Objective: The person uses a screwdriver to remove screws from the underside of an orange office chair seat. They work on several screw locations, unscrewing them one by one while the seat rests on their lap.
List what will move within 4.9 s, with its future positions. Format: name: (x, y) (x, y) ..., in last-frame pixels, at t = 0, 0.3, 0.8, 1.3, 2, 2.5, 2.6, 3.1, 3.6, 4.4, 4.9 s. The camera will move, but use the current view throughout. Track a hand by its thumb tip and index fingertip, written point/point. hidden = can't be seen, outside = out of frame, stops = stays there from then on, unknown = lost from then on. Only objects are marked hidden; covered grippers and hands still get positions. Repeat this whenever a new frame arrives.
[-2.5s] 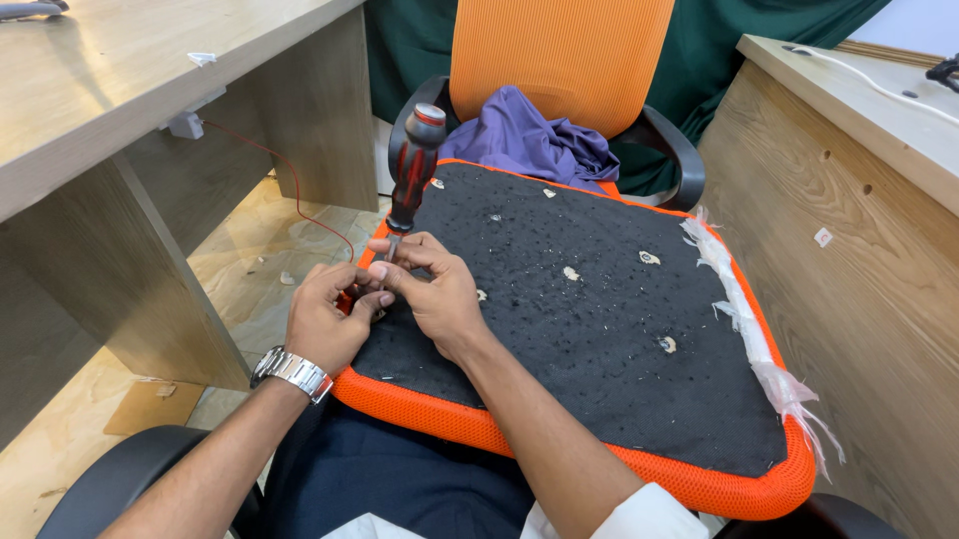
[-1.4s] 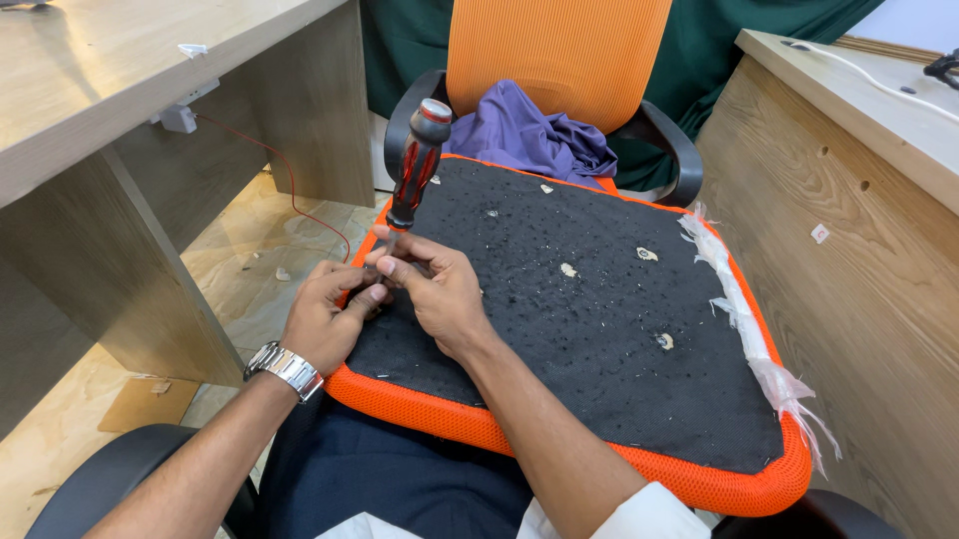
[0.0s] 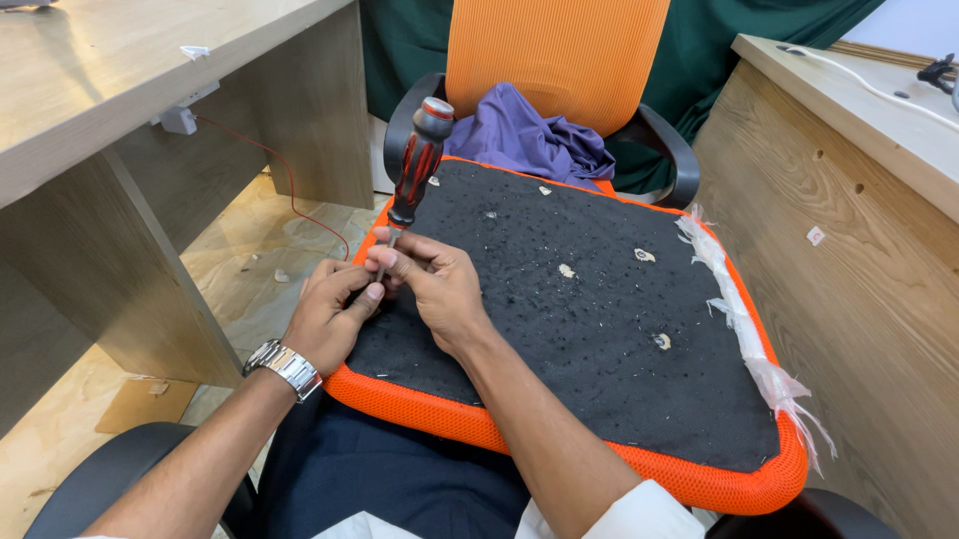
red and black screwdriver: (412, 184) (407, 190) (387, 174) (416, 180) (421, 182) (436, 203) (449, 199) (443, 192) (440, 185) (431, 202) (431, 182)
left hand: (378, 293)/(385, 285) (383, 296)/(380, 286) (383, 297)/(372, 283) (381, 288)/(374, 279) (389, 305)/(368, 292) (385, 304)/(373, 280) (389, 302)/(372, 277) (389, 302)/(374, 289) (395, 307)/(372, 294) (384, 303)/(382, 285) (388, 299)/(387, 283)
right hand: (385, 253)/(376, 235) (370, 270)/(374, 260) (371, 264)/(368, 246) (381, 256)/(380, 228) (372, 262)/(374, 246) (382, 262)/(378, 243) (391, 253)/(389, 228) (393, 256)/(387, 231) (392, 259)/(388, 238) (380, 269)/(371, 242) (390, 260)/(384, 231)

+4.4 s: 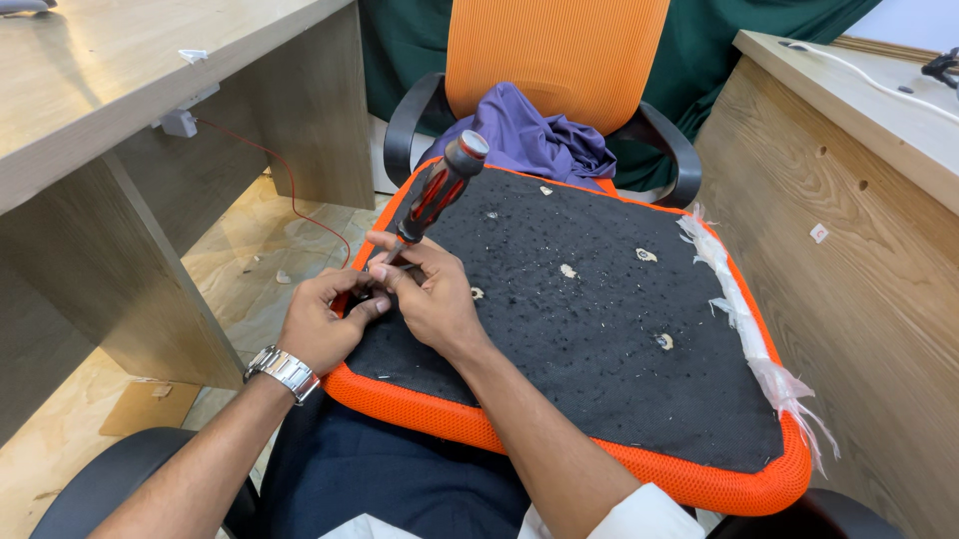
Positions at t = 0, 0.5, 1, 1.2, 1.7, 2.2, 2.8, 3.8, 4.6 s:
red and black screwdriver: (430, 204) (429, 184) (430, 190) (420, 189) (428, 184) (421, 179) (424, 190) (431, 180) (422, 179)
right hand: (379, 271)/(370, 244) (389, 262)/(383, 233) (390, 255)/(384, 249) (380, 256)/(380, 244) (388, 254)/(379, 240) (390, 252)/(380, 232) (383, 259)/(382, 253) (396, 249)/(391, 236) (385, 256)/(378, 241)

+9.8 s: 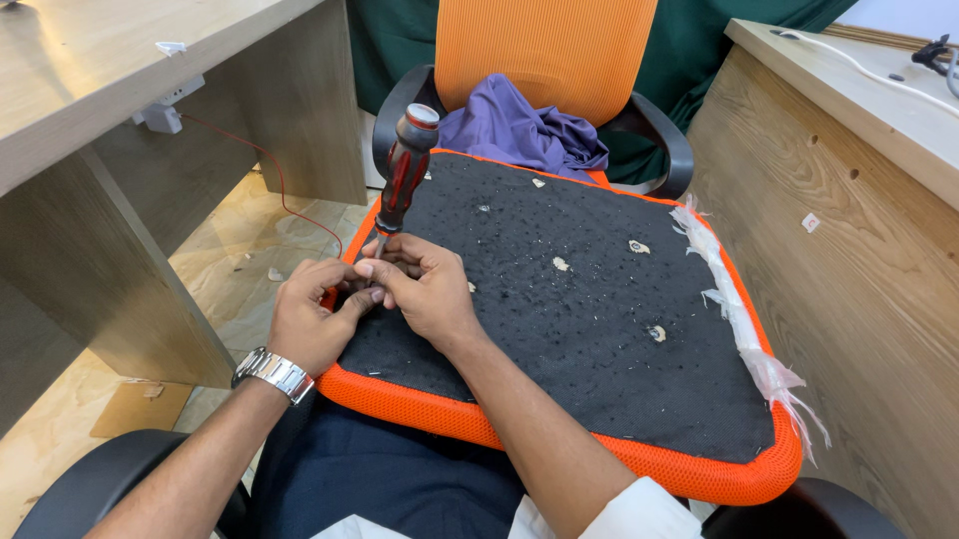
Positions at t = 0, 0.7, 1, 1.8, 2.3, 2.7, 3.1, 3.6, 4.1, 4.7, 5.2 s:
red and black screwdriver: (399, 190) (407, 198) (404, 193) (403, 185) (402, 185) (399, 192) (406, 197) (409, 197) (402, 206) (408, 202) (420, 199)
right hand: (367, 264)/(362, 252) (374, 260)/(364, 244) (368, 263)/(367, 252) (376, 260)/(365, 244) (373, 265)/(363, 249) (366, 266)/(361, 252) (368, 265)/(366, 255) (369, 265)/(369, 253) (368, 270)/(370, 259) stops

